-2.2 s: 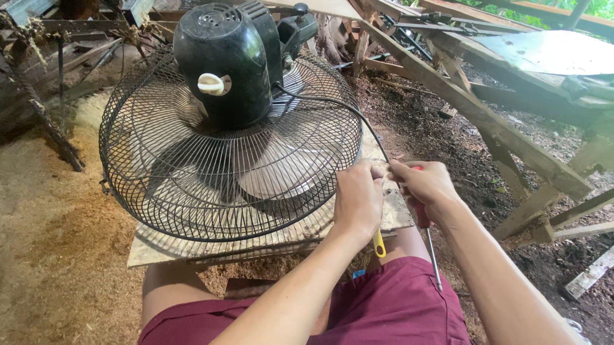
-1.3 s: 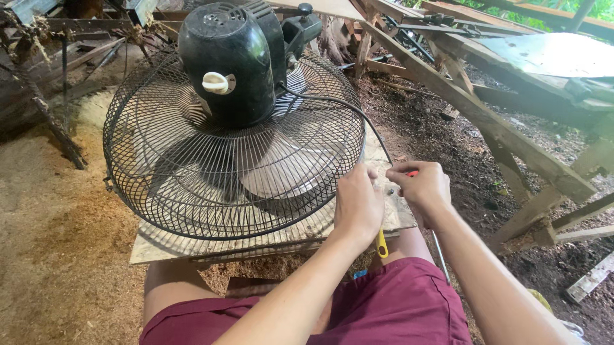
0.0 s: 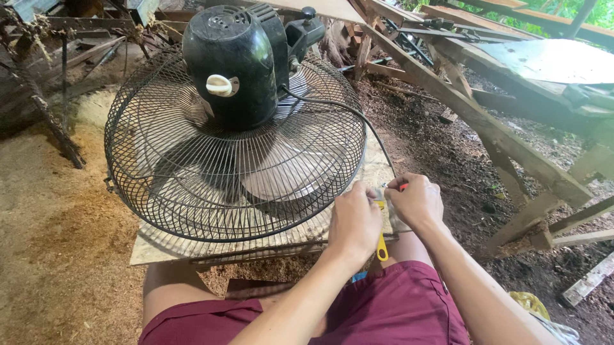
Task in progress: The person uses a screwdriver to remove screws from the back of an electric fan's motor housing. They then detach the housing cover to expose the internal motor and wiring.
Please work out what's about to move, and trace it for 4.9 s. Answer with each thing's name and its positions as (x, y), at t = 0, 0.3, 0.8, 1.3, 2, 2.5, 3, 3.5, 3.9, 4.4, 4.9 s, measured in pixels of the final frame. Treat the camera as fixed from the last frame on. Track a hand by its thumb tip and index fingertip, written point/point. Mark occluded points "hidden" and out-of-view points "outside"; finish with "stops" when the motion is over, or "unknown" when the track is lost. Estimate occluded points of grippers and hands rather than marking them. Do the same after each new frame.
red-handled screwdriver: (403, 188) (432, 258) (422, 216) (361, 186) (343, 188) stops
left hand: (374, 202)/(371, 197) (385, 170)/(386, 165) (298, 137)/(299, 132) (282, 137)/(283, 129) (251, 112)/(190, 99) (263, 106)/(184, 82) (264, 108)/(193, 72) (263, 105)/(190, 67) (259, 113)/(193, 72) (221, 86)/(237, 98) (221, 74)/(245, 87)
right hand: (388, 193)/(392, 189) (388, 193)/(396, 189) (401, 167)/(408, 165) (380, 146)/(378, 153) (360, 164)/(382, 150) (351, 117)/(362, 106) (288, 96)/(293, 76) (279, 93)/(287, 58) (281, 82)/(285, 66) (281, 102)/(291, 88) (282, 106)/(291, 91)

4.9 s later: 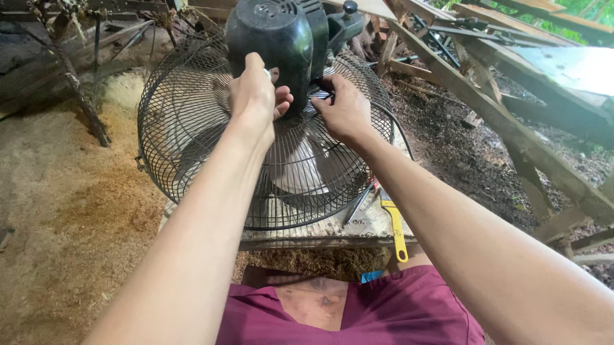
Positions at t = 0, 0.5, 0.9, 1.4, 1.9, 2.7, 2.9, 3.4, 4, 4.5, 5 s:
white control knob: (267, 75) (253, 70) (254, 71) (291, 111) (314, 119) (396, 173) (395, 175) stops
left hand: (257, 61)/(279, 76) (260, 53)/(252, 79) (261, 59)/(251, 79) (290, 110)/(294, 119) (320, 121)/(318, 119) (281, 116)/(285, 111) (271, 112)/(278, 112) (273, 113)/(229, 84) (234, 81)/(242, 88) (251, 100)/(253, 98) (252, 104)/(257, 94)
right hand: (313, 99)/(323, 84) (314, 100)/(321, 84) (315, 104)/(322, 86) (316, 99)/(322, 80) (318, 117)/(317, 111) (397, 168)/(401, 171) (395, 165)/(403, 168) (404, 113)/(412, 110) (313, 87)/(311, 80) (321, 76)/(318, 80) (328, 70)/(324, 84)

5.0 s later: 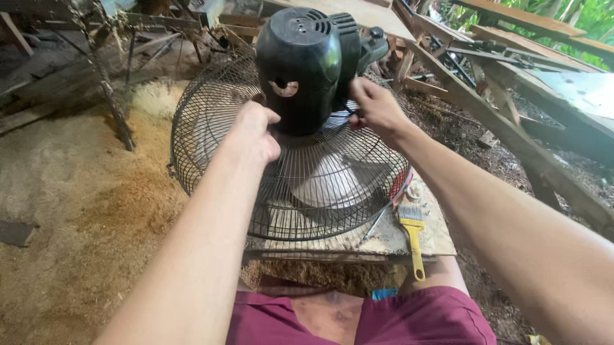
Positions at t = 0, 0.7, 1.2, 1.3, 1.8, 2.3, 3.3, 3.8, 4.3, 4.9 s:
black motor housing cover: (303, 70) (313, 60) (301, 60) (304, 57) (338, 45) (358, 28) (352, 20) (363, 17) (364, 50) (364, 30)
left hand: (277, 116)/(282, 107) (264, 93)/(268, 92) (250, 53)/(255, 80) (255, 49)/(266, 65) (290, 60)/(290, 49) (322, 78)/(330, 55) (318, 71)/(325, 68) (316, 58)/(324, 37) (309, 79)/(324, 59) (308, 58)/(321, 57)
right hand: (353, 86)/(347, 99) (346, 82)/(341, 73) (342, 64)/(349, 38) (344, 60)/(352, 32) (408, 40)/(366, 52) (347, 82)/(363, 72) (325, 85)/outside (346, 64)/outside (416, 40)/(440, 44) (413, 19)/outside

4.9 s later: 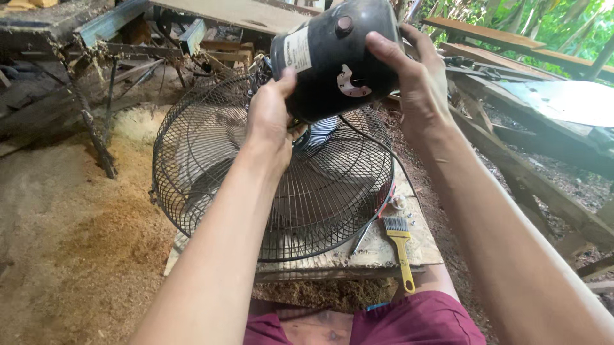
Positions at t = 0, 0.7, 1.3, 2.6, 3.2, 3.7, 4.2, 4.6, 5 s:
black motor housing cover: (336, 59) (319, 68) (324, 75) (324, 69) (324, 69) (347, 65) (352, 61) (353, 58) (348, 56)
black power cord: (374, 141) (339, 123) (372, 171) hidden (375, 167) (369, 155) (361, 139) stops
left hand: (286, 85)/(299, 83) (266, 105)/(263, 104) (277, 130)/(285, 107) (248, 90)/(270, 85) (258, 69)/(269, 65) (287, 50)/(305, 32) (313, 53)/(329, 57) (325, 68)/(325, 76) (283, 64)/(287, 34)
right hand: (379, 48)/(400, 27) (348, 128)/(340, 128) (359, 112)/(350, 112) (352, 91)/(345, 88) (365, 89)/(343, 90) (342, 116)/(346, 93) (380, 62)/(365, 68) (377, 40)/(348, 45) (365, 35)/(351, 34)

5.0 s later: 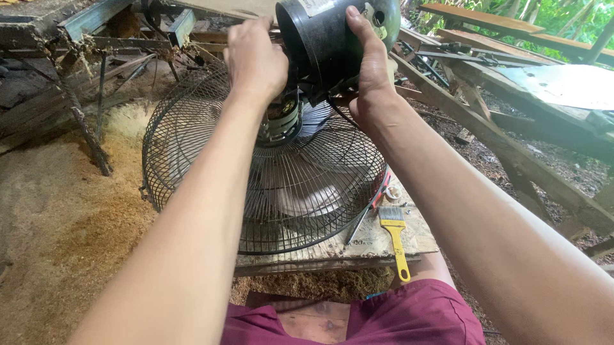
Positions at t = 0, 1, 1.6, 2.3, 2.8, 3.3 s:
black motor housing cover: (336, 40) (291, 46) (305, 52) (318, 57) (332, 41) (334, 37)
black power cord: (342, 115) (342, 115) (342, 115) (342, 115) (342, 115) (341, 92)
left hand: (270, 51)/(273, 19) (229, 39)/(236, 20) (234, 14)/(268, 14) (300, 22)/(293, 29) (277, 19)/(289, 2) outside
right hand: (352, 16)/(339, 17) (330, 25)/(376, 21) (369, 36)/(355, 30) (378, 59)/(370, 44) (389, 32)/(365, 38) (328, 89)/(343, 84)

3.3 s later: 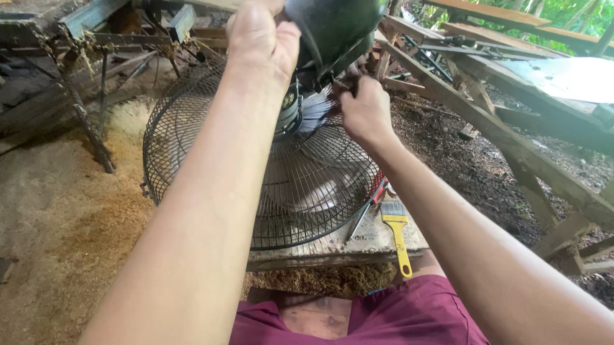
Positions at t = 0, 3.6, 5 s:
black motor housing cover: (334, 34) outside (304, 4)
black power cord: (341, 88) (411, 37) outside
left hand: outside outside (259, 7)/(260, 4)
right hand: (328, 86)/(344, 81) (322, 37)/(325, 50) (328, 34)/(329, 51)

